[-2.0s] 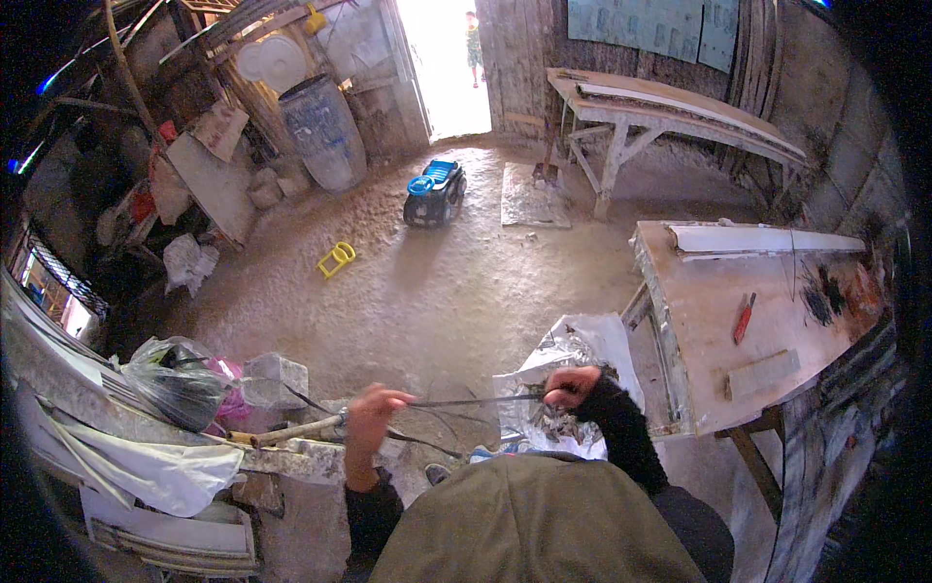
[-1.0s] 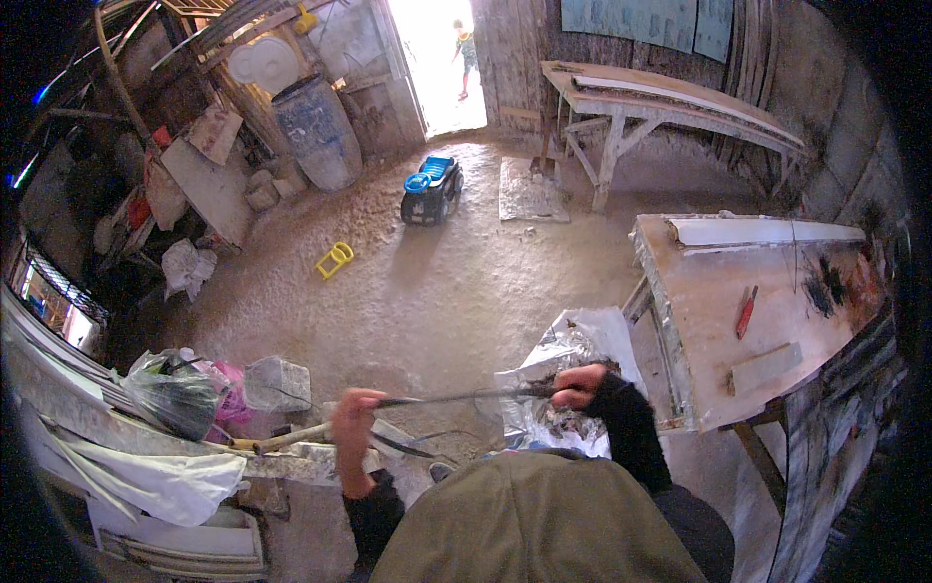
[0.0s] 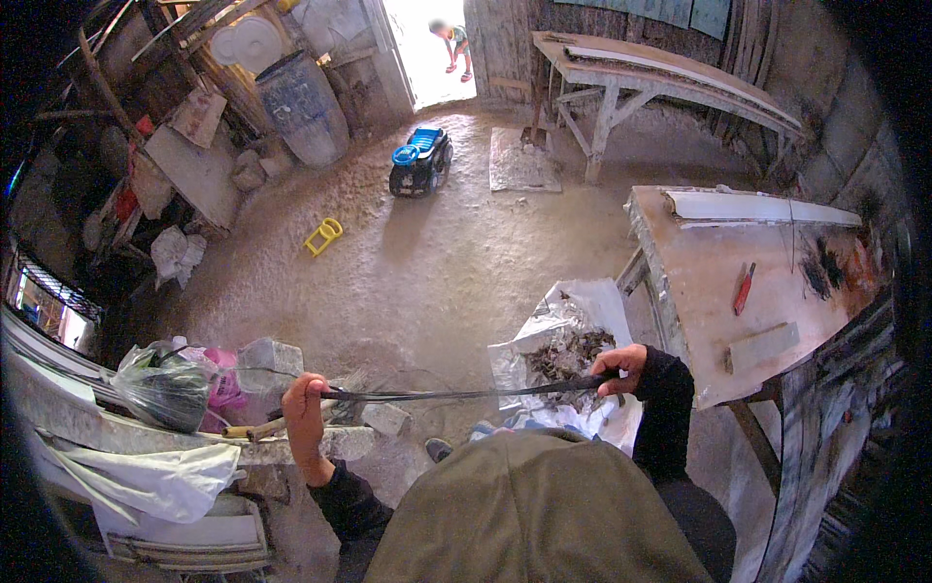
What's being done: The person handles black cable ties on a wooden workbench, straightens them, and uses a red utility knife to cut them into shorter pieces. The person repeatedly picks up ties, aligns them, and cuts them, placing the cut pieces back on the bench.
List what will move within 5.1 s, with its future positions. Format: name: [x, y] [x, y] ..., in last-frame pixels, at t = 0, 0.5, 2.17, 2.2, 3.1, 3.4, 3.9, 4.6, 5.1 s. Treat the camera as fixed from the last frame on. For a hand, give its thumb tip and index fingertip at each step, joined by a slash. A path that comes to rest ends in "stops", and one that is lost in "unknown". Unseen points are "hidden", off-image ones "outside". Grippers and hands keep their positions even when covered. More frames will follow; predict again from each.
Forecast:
long black flexible strap: [466, 394] [475, 391] [572, 385] [592, 384] [738, 393] [719, 416] [748, 417] [748, 481] [784, 475]
left hand: [320, 376]/[325, 387] [465, 398]/[457, 361] [405, 329]/[406, 314] [434, 333]/[427, 312] [659, 346]/[666, 309] [694, 417]/[718, 406] [696, 316]/[710, 317] [739, 470]/[763, 460] [751, 457]/[758, 455]
right hand: [593, 383]/[595, 377] [504, 392]/[507, 383] [704, 423]/[691, 429] [729, 426]/[713, 431] [772, 447]/[760, 455] [732, 428]/[720, 435] [771, 506]/[753, 510] [756, 496]/[748, 483] [788, 508]/[799, 489]

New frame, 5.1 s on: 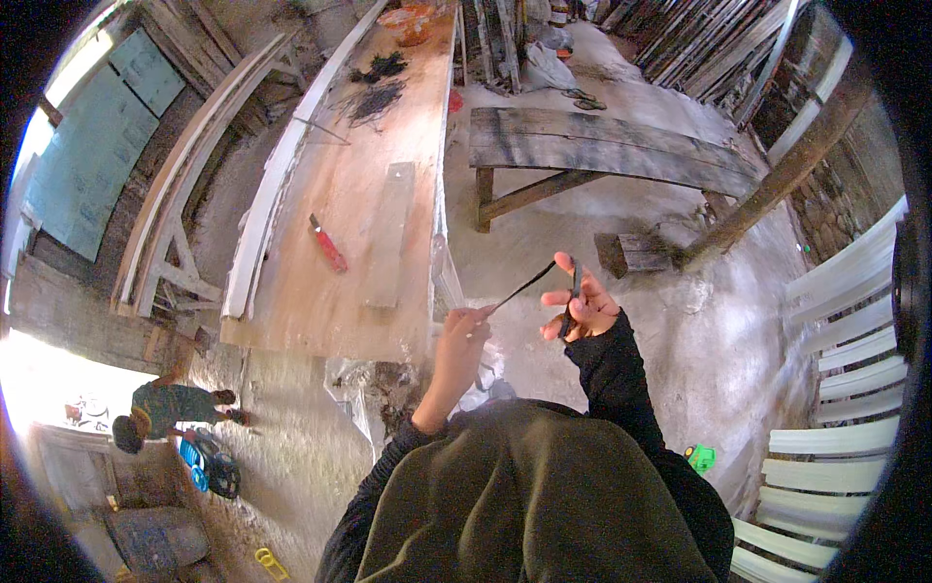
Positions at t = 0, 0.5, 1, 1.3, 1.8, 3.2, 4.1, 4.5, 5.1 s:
long black flexible strap: [532, 281] [545, 250] [557, 246] [548, 247] [558, 267] [573, 272] [567, 266] [571, 270] [509, 311]
left hand: [485, 328]/[489, 313] [536, 288]/[538, 284] [554, 284]/[556, 277] [553, 296]/[553, 282] [534, 319]/[536, 316] [517, 316]/[519, 312] [522, 331]/[522, 328] [522, 332]/[525, 329] [449, 270]/[457, 257]
right hand: [577, 302]/[563, 258] [610, 255]/[603, 254] [568, 265]/[573, 267] [554, 272]/[561, 272] [584, 225]/[568, 222] [638, 247]/[626, 248] [608, 218]/[605, 214] [613, 217]/[610, 217] [568, 357]/[571, 354]

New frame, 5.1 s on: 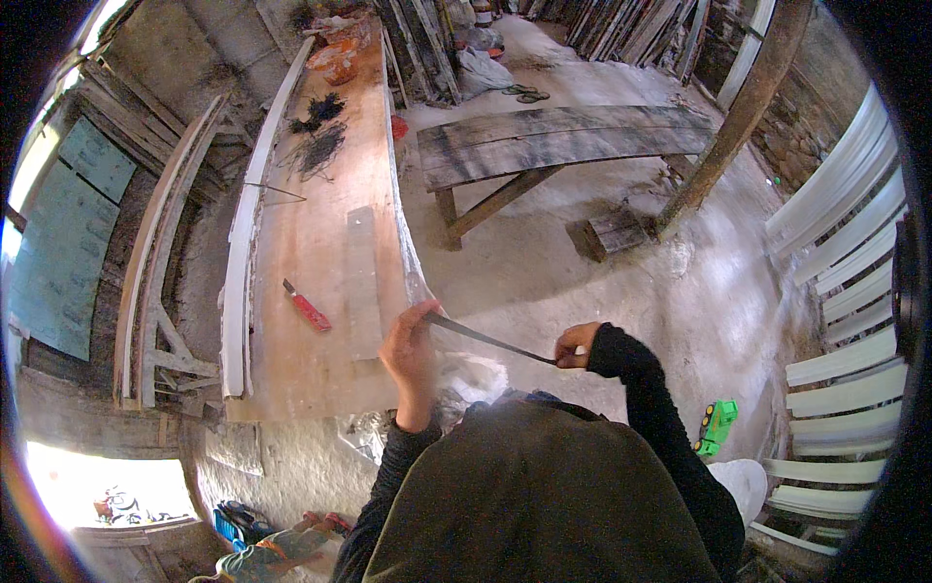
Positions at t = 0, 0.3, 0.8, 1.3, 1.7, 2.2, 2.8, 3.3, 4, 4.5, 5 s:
long black flexible strap: [492, 341] [472, 345] [477, 353] [437, 348] [361, 303] [417, 339] [493, 359] [479, 359] [457, 269] [460, 270] [450, 304]
left hand: [424, 318]/[427, 305] [445, 326]/[453, 317] [458, 355]/[454, 346] [419, 344]/[408, 336] [240, 266]/[226, 257] [272, 319]/[243, 303] [487, 370]/[490, 332] [444, 288]/[461, 291] [474, 270]/[456, 262] [471, 278]/[456, 270] [436, 265]/[449, 265]
right hand: [561, 369]/[564, 363] [505, 340]/[498, 325] [468, 345]/[472, 339] [441, 348]/[443, 365] [473, 342]/[486, 361] [503, 348]/[517, 357] [491, 357]/[506, 368] [485, 270]/[466, 283] [455, 237]/[449, 234] [457, 237]/[458, 238] [437, 257]/[456, 214]

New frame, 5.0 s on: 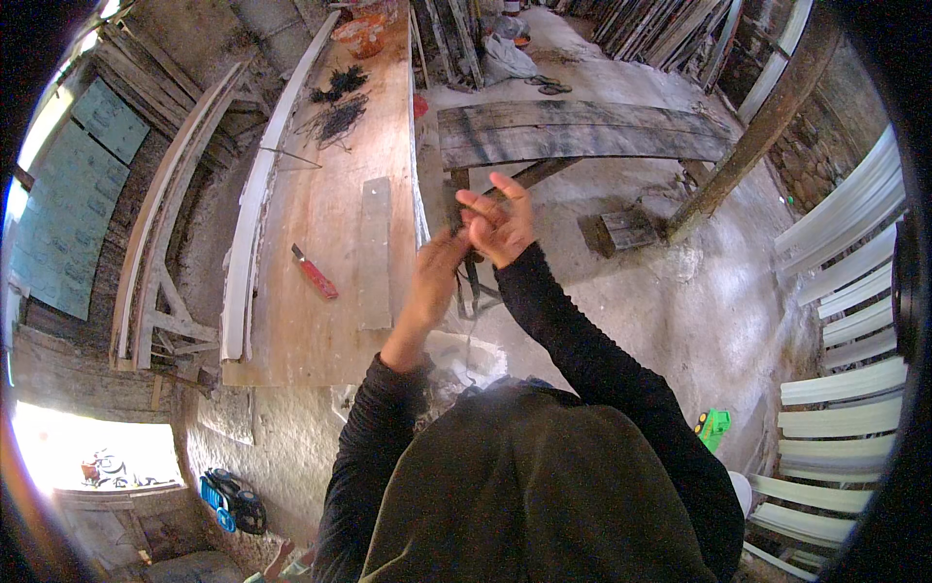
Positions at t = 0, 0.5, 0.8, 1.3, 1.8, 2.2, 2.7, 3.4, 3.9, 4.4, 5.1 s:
long black flexible strap: [470, 274] [395, 279] [393, 290] [467, 277] [536, 367] [526, 303] [500, 314] [472, 293] [520, 271] [492, 279] [484, 289]
left hand: [461, 232]/[472, 235] [294, 196]/[304, 200] [264, 217]/[271, 220] [326, 249]/[324, 247] [512, 330]/[526, 300] [484, 328]/[488, 299] [384, 323]/[388, 312] [443, 308]/[454, 261] [404, 294]/[400, 290] [481, 307]/[482, 307] [470, 306]/[472, 294]
right hand: [464, 224]/[486, 184] [444, 321]/[447, 338] [479, 331]/[487, 352] [524, 306]/[537, 334] [521, 317]/[539, 346] [570, 298]/[579, 331] [616, 289]/[628, 302] [487, 322]/[484, 290] [605, 270]/[582, 279] [502, 307]/[501, 303] [493, 317]/[499, 323]

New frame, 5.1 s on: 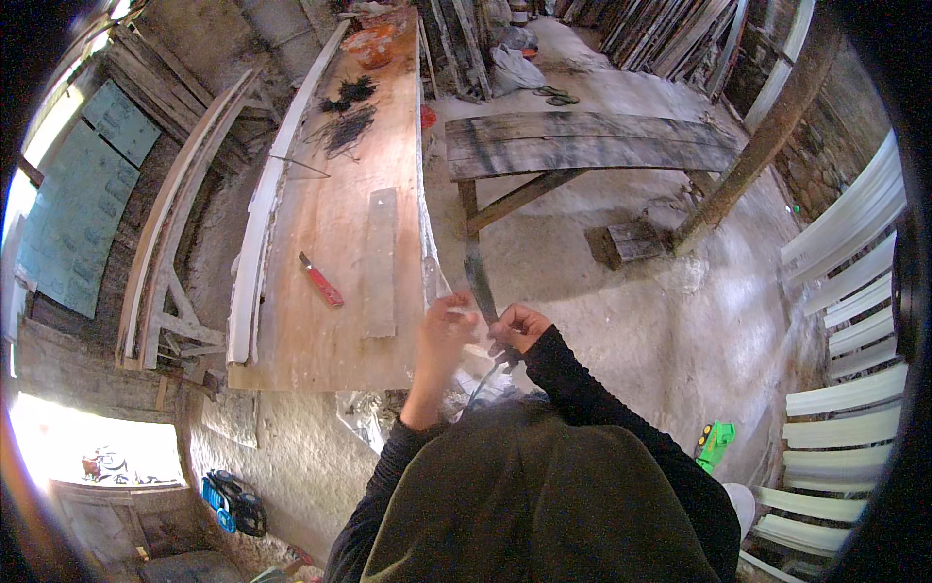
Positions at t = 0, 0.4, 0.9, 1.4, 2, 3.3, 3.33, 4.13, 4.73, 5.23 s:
long black flexible strap: [485, 299] [454, 304] [453, 301] [472, 285] [452, 290] [467, 301] [467, 299] [513, 337] [509, 336] [446, 285]
left hand: [471, 316]/[473, 304] [413, 259]/[411, 244] [409, 254]/[406, 238] [472, 291]/[478, 281] [403, 246]/[403, 227] [452, 272]/[457, 277] [453, 271]/[457, 276] [503, 331]/[504, 301] [500, 306]/[498, 295] [366, 229]/[374, 221]
right hand: [493, 327]/[499, 332] [488, 344]/[502, 352] [491, 339]/[506, 350] [493, 324]/[506, 335] [487, 329]/[503, 341] [494, 339]/[499, 336] [494, 337]/[499, 336] [505, 312]/[509, 317] [500, 290]/[499, 285] [491, 324]/[492, 341]

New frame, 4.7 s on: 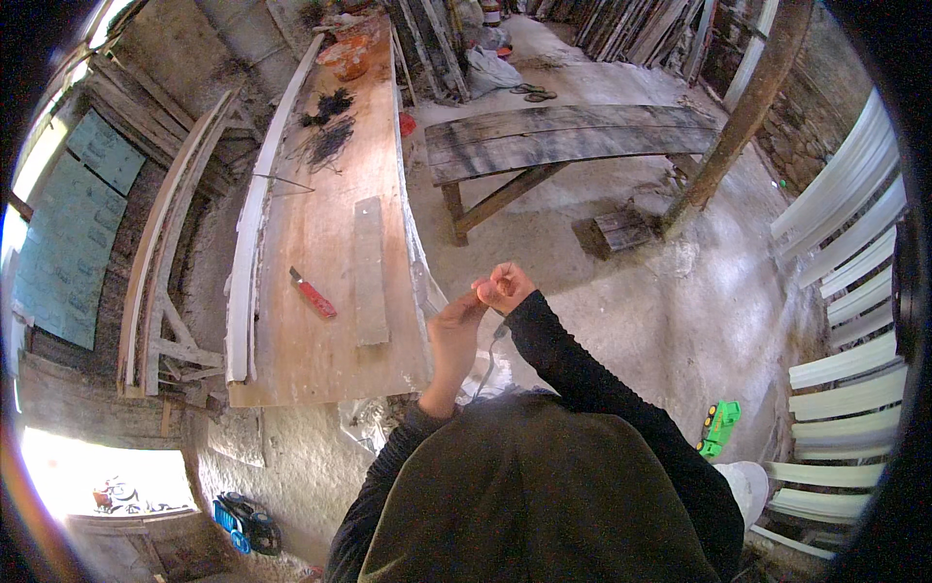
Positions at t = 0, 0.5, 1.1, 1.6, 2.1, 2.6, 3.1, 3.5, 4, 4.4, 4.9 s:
long black flexible strap: [498, 332] [430, 287] [406, 306] [512, 359] [505, 331] [494, 323] [496, 315] [473, 310] [410, 308] [413, 323] [522, 331]
left hand: [486, 303]/[483, 293] [347, 240]/[355, 231] [277, 269]/[279, 258] [504, 337]/[507, 298] [487, 323]/[484, 290] [514, 337]/[499, 296] [506, 328]/[499, 313] [476, 300]/[483, 310] [295, 261]/[313, 266] [295, 285]/[308, 284] [500, 353]/[502, 299]
right hand: [484, 288]/[484, 283] [478, 321]/[481, 338] [502, 326]/[510, 346] [501, 326]/[503, 338] [516, 295]/[497, 321] [499, 314]/[496, 312] [505, 304]/[511, 298] [488, 320]/[485, 274] [486, 342]/[487, 359] [494, 346]/[504, 356] [531, 336]/[544, 344]

